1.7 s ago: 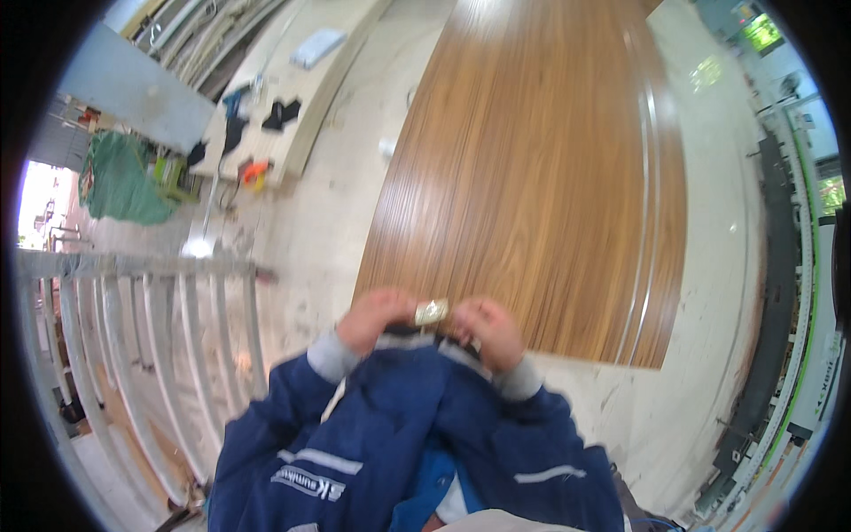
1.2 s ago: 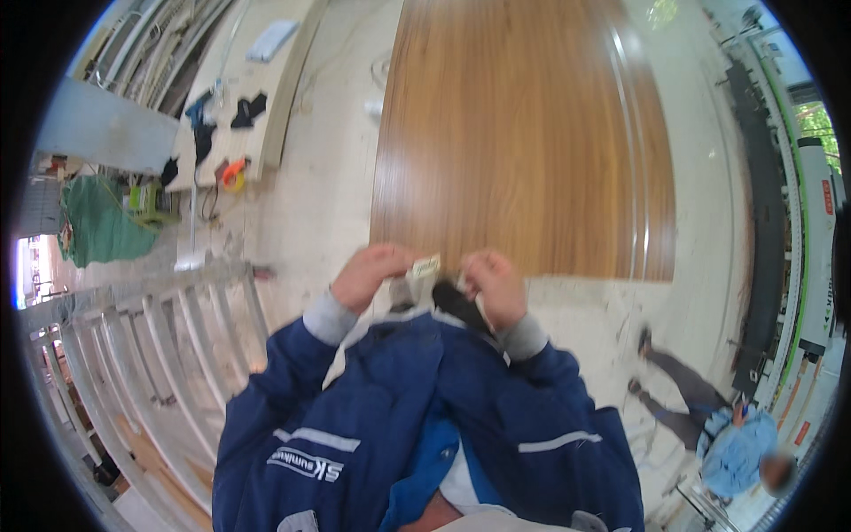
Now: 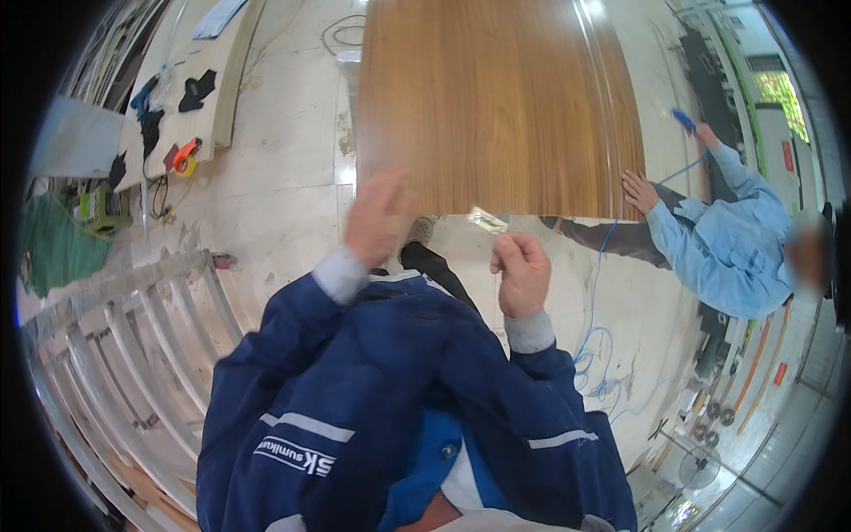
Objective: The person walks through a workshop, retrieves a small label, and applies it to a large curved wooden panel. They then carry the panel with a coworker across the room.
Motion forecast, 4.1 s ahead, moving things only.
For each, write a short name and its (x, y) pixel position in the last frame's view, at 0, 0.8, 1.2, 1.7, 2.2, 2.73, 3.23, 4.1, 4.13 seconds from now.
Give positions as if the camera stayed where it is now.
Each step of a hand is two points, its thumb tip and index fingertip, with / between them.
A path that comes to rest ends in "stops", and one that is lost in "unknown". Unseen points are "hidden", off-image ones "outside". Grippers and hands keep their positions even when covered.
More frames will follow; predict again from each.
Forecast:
small gold label: (488, 221) (414, 269) (394, 258) (386, 253) (386, 246) (385, 242) (384, 237) (383, 230) (386, 230)
left hand: (410, 198)/(403, 177) (295, 248)/(296, 243) (371, 259)/(371, 253) (370, 255)/(361, 248) (374, 248)/(358, 241) (370, 243)/(354, 236) (367, 241)/(355, 232) (365, 229)/(324, 215) (369, 230)/(326, 214)
right hand: (502, 238)/(498, 239) (435, 277)/(433, 280) (411, 263)/(410, 265) (398, 259)/(402, 263) (397, 248)/(408, 254) (395, 243)/(409, 249) (393, 241)/(406, 245) (392, 234)/(402, 239) (392, 234)/(403, 239)

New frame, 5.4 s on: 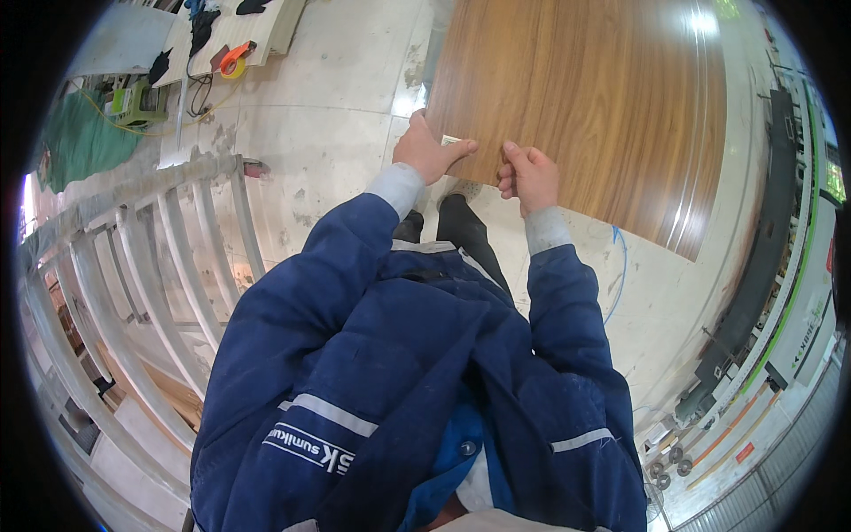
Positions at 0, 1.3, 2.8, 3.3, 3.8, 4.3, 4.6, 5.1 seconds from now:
small gold label: (453, 142) (496, 131) (508, 131) (509, 128) (510, 130) (512, 127) (513, 125) (505, 120)
left hand: (468, 147)/(421, 115) (500, 136)/(468, 110) (502, 132)/(459, 110) (503, 130)/(459, 109) (506, 129)/(461, 108) (506, 128)/(463, 107) (502, 127)/(461, 107) (503, 127)/(472, 106)
right hand: (510, 144)/(507, 161) (546, 133)/(536, 144) (554, 102)/(527, 100) (560, 106)/(536, 106) (518, 130)/(519, 129) (515, 134)/(520, 132) (521, 131)/(525, 127) (513, 130)/(520, 130)

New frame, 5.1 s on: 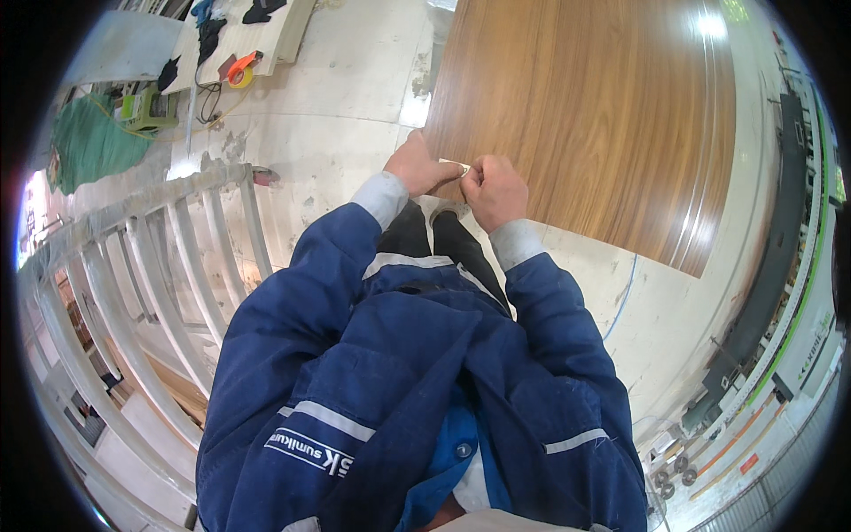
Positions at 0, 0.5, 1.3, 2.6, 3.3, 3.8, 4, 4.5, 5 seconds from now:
left hand: (460, 170)/(433, 144) (461, 172)/(432, 133) (460, 171)/(431, 134) (466, 244)/(502, 200) (564, 237)/(588, 193) (664, 240)/(676, 198) (685, 228)/(691, 185) (683, 226)/(683, 184) (685, 255)/(680, 231)
right hand: (472, 173)/(479, 172) (468, 184)/(474, 184) (473, 178)/(479, 178) (500, 261)/(494, 269) (528, 326)/(523, 334) (591, 301)/(586, 301) (593, 318)/(587, 323) (635, 299)/(631, 303) (700, 244)/(698, 246)

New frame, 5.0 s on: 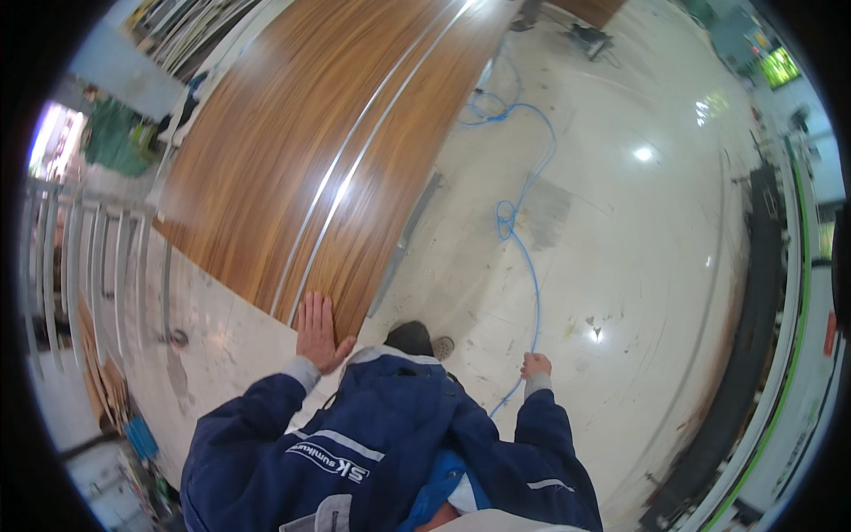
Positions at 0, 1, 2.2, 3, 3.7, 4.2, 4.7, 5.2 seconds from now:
left hand: (351, 333)/(322, 295) (431, 90)/(391, 78) (426, 84)/(388, 72) outside outside outside (477, 11)/(459, 17) (460, 34)/(445, 42)
right hand: (523, 354)/(524, 358) (497, 125)/(479, 143) (517, 22)/(503, 26) (525, 13)/(529, 19) outside outside unknown

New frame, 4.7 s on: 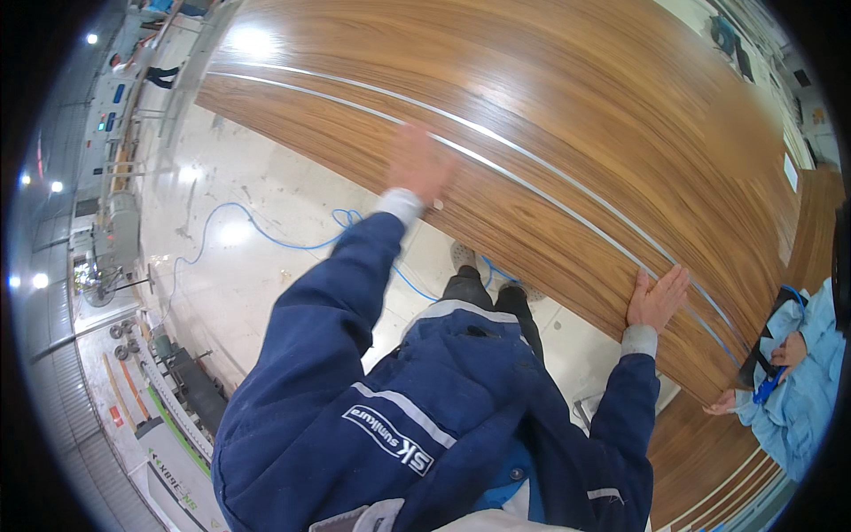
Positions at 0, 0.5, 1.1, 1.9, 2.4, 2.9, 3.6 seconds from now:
left hand: (459, 158)/(428, 126) (399, 131)/(363, 110) (395, 151)/(362, 133) (403, 172)/(371, 152) (400, 169)/(368, 150) unknown

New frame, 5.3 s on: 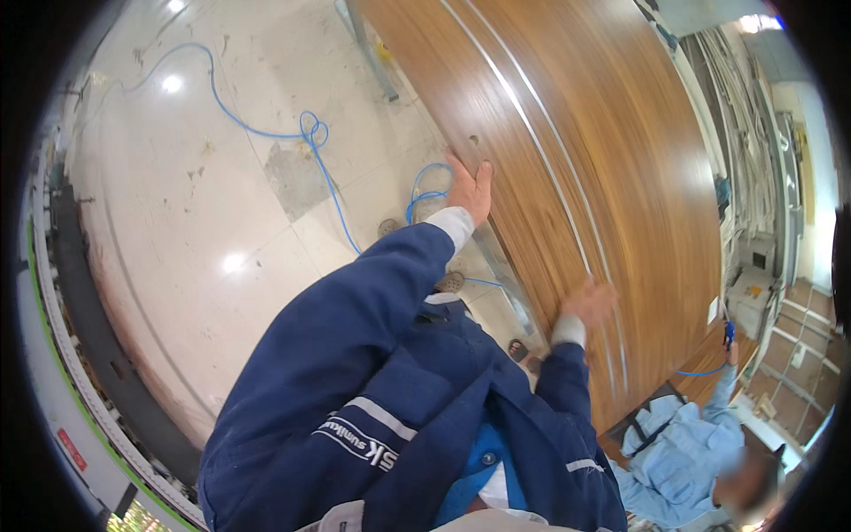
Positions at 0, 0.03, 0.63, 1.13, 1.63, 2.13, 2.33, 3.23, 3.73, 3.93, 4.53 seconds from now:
left hand: (485, 164)/(448, 148) (486, 166)/(451, 149) (447, 135)/(482, 148) (479, 181)/(498, 187) (428, 300)/(424, 299) (359, 363)/(351, 362) (384, 350)/(373, 343) (349, 296)/(343, 295) (323, 285)/(321, 285) (317, 273)/(315, 276) (255, 112)/(256, 120)
right hand: (590, 289)/(609, 298) (578, 267)/(603, 271) (542, 205)/(580, 200) (534, 202)/(573, 191) (538, 314)/(560, 290) (529, 287)/(558, 261) (514, 255)/(540, 226) (468, 156)/(488, 122) (474, 161)/(500, 130) (472, 165)/(506, 130) (366, 15)/outside

